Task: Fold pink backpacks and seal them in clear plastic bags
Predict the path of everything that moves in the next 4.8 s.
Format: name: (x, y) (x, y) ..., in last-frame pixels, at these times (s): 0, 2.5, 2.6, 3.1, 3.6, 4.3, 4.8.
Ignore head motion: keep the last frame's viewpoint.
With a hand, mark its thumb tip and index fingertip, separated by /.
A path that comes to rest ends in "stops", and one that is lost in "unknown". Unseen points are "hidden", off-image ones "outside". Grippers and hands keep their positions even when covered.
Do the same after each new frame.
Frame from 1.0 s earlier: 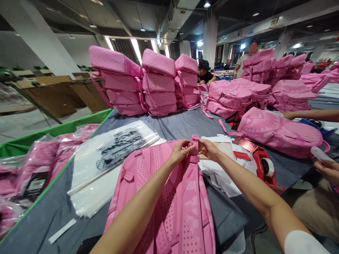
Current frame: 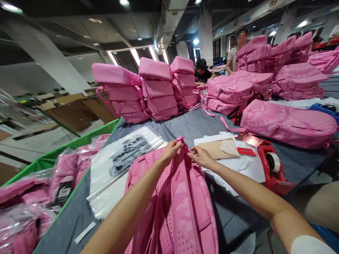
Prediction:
pink camouflage backpack: (171, 208) (168, 228) (170, 226) (174, 213) (179, 220) (187, 225) (188, 219)
right hand: (187, 154)/(187, 154) (182, 136)/(189, 131) (177, 143)/(182, 139) (176, 154)/(177, 147) (175, 161)/(175, 154) (182, 162)/(185, 161) (170, 164)/(166, 163)

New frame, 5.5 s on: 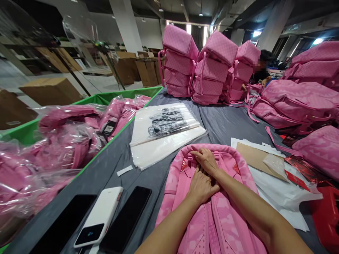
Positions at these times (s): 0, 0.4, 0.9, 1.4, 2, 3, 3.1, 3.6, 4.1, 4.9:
pink camouflage backpack: (209, 206) (207, 205) (206, 200) (207, 197) (206, 192) (208, 197) (209, 207) (210, 213) (211, 211) (213, 203)
left hand: (220, 182)/(218, 168) (219, 182)/(219, 169) (214, 174)/(212, 161) unknown
right hand: (195, 155)/(191, 153) (196, 149)/(195, 150) (184, 150)/(185, 146) (194, 162)/(194, 148) (207, 186)/(202, 175) (206, 253)/(206, 247) (212, 236)/(208, 231) (217, 166)/(219, 155) (200, 166)/(200, 154) (198, 169)/(197, 157)

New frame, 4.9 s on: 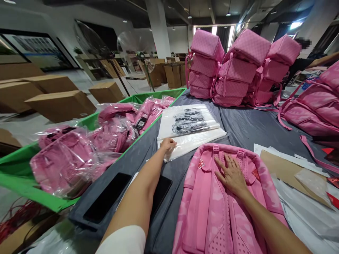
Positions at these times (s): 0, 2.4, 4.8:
pink camouflage backpack: (229, 208) (222, 215) (235, 178)
clear plastic bag: (188, 123) (225, 143) (236, 191)
left hand: (178, 140)/(174, 143) (190, 161)/(191, 165) (189, 223)/(187, 220)
right hand: (216, 170)/(215, 158) (273, 174)/(262, 164) outside

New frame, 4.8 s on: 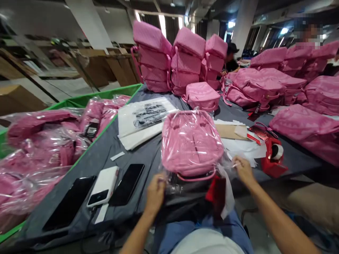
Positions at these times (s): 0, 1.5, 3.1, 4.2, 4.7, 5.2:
clear plastic bag: (192, 150) (191, 152) (196, 154) (187, 160) (196, 158) (191, 159)
left hand: (161, 182)/(160, 183) (221, 206)/(229, 205) (230, 163)/(233, 155) (136, 220)/(141, 215) (142, 204)/(147, 207) (146, 196)/(144, 203)
right hand: (233, 162)/(233, 167) (233, 193)/(234, 206) (249, 185)/(246, 185) (253, 199)/(256, 200) (247, 184)/(246, 189) (243, 175)/(245, 184)

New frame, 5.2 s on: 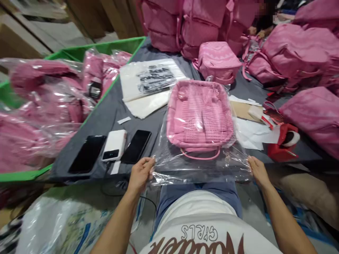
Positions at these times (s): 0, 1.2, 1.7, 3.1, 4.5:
clear plastic bag: (200, 133) (202, 127) (204, 127) (200, 123) (200, 123)
left hand: (155, 159)/(153, 164) (170, 149)/(165, 141) (199, 157)/(191, 151) (198, 145)/(189, 153) (197, 143)/(190, 150)
right hand: (250, 156)/(249, 164) (258, 145)/(250, 149) (261, 146)/(252, 150) (304, 149)/(299, 156) (216, 143)/(220, 137)

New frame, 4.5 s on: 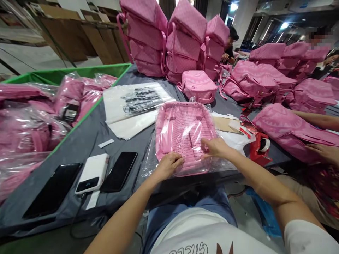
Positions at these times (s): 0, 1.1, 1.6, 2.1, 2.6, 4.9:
pink camouflage backpack: (185, 135) (187, 135) (188, 134) (183, 136) (189, 134) (21, 86)
clear plastic bag: (185, 138) (187, 138) (188, 137) (184, 139) (189, 137) outside
left hand: (184, 158)/(178, 166) (166, 161)/(163, 164) (165, 160)/(164, 162) (166, 159)/(162, 161) (166, 160)/(164, 163) outside
right hand: (202, 156)/(205, 150) (267, 153)/(271, 160) (266, 150)/(266, 154) (267, 160)/(269, 168) (224, 156)/(228, 161) (111, 144)/(120, 112)

